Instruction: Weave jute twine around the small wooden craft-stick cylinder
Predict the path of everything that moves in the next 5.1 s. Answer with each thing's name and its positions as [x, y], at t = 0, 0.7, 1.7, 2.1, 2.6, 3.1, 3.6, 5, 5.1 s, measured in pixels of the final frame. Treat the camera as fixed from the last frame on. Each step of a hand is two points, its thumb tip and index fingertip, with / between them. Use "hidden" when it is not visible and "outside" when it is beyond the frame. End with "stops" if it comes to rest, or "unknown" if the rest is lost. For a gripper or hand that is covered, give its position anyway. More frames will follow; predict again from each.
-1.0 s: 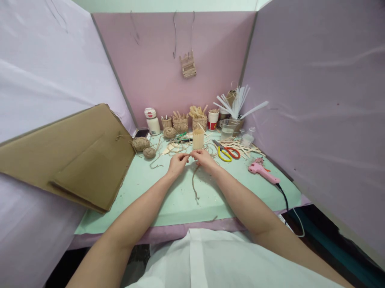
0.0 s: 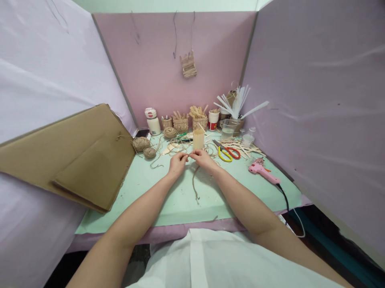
right hand: [189, 154]/[190, 158] [192, 154]/[191, 155] [189, 154]/[189, 155] [189, 155]/[190, 158] [190, 154]/[188, 157] [191, 153]/[188, 155] [190, 154]/[188, 156] [195, 147]/[196, 149] [194, 147]/[195, 149]

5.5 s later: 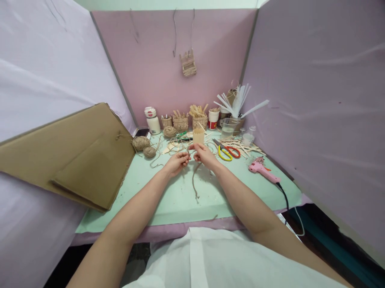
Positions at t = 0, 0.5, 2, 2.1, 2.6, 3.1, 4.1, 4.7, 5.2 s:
thin jute twine strand: [189, 153] [189, 153] [161, 128] [158, 135] [180, 150] [183, 150] [186, 151] [186, 152] [184, 153]
left hand: [191, 156]/[189, 155] [189, 155]/[189, 152] [145, 136]/[143, 135] [146, 136]/[143, 134] [179, 146]/[177, 145] [183, 150]/[180, 149] [185, 152]/[186, 151] [186, 152]/[184, 157] [183, 151]/[183, 158]
right hand: [194, 144]/[190, 147] [191, 152]/[192, 156] [177, 111]/[172, 106] [171, 140]/[165, 135] [183, 146]/[187, 141] [185, 148]/[185, 148] [188, 146]/[188, 148] [186, 148]/[188, 150] unknown

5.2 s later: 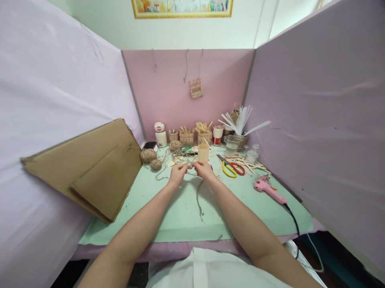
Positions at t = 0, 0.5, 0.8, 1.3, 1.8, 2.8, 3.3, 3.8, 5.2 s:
left hand: [190, 165]/[189, 172] [190, 165]/[189, 173] [189, 166]/[188, 172] [190, 163]/[190, 165] [191, 164]/[190, 165] [189, 162]/[189, 164] [192, 166]/[191, 168] [195, 167]/[192, 171] [192, 168]/[190, 168]

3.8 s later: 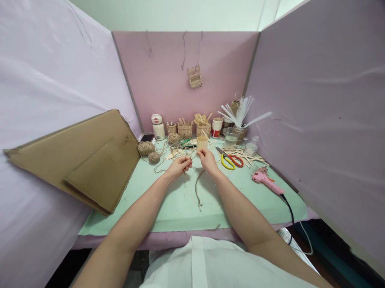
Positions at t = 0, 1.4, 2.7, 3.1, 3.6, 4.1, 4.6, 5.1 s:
right hand: [198, 152]/[197, 155] [188, 157]/[192, 161] [191, 156]/[190, 156] [193, 156]/[192, 155] [191, 156]/[190, 158] [190, 158]/[191, 159] [190, 158]/[191, 162] [190, 156]/[189, 158]

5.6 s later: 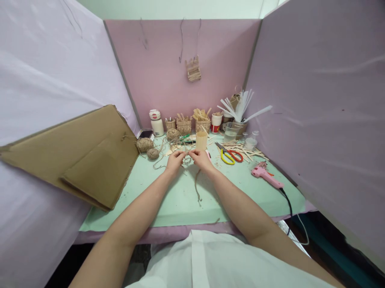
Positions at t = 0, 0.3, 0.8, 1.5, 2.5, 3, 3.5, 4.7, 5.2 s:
right hand: [189, 152]/[188, 156] [189, 152]/[188, 156] [190, 153]/[187, 155] [190, 151]/[189, 154] [198, 145]/[193, 146] [192, 152]/[191, 154] [197, 152]/[194, 147] [191, 152]/[191, 155] [191, 153]/[190, 155]

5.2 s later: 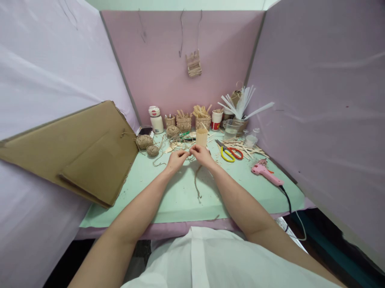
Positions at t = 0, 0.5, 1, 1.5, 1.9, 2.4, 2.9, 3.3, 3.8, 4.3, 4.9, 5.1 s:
left hand: [189, 153]/[190, 157] [189, 153]/[188, 156] [186, 154]/[187, 155] [187, 154]/[187, 154] [188, 153]/[183, 149] [187, 151]/[184, 148] [187, 151]/[183, 149] [187, 152]/[184, 150] [189, 152]/[186, 156] [193, 153]/[191, 156] [189, 149]/[188, 153] [181, 144]/[180, 147]
right hand: [191, 150]/[190, 153] [190, 151]/[189, 153] [189, 152]/[189, 153] [190, 152]/[190, 154] [191, 152]/[190, 154] [191, 151]/[189, 151] [190, 152]/[188, 153] [188, 153]/[188, 154] [192, 149]/[191, 151] [198, 145]/[196, 147] [191, 147]/[186, 144] [188, 151]/[186, 151]

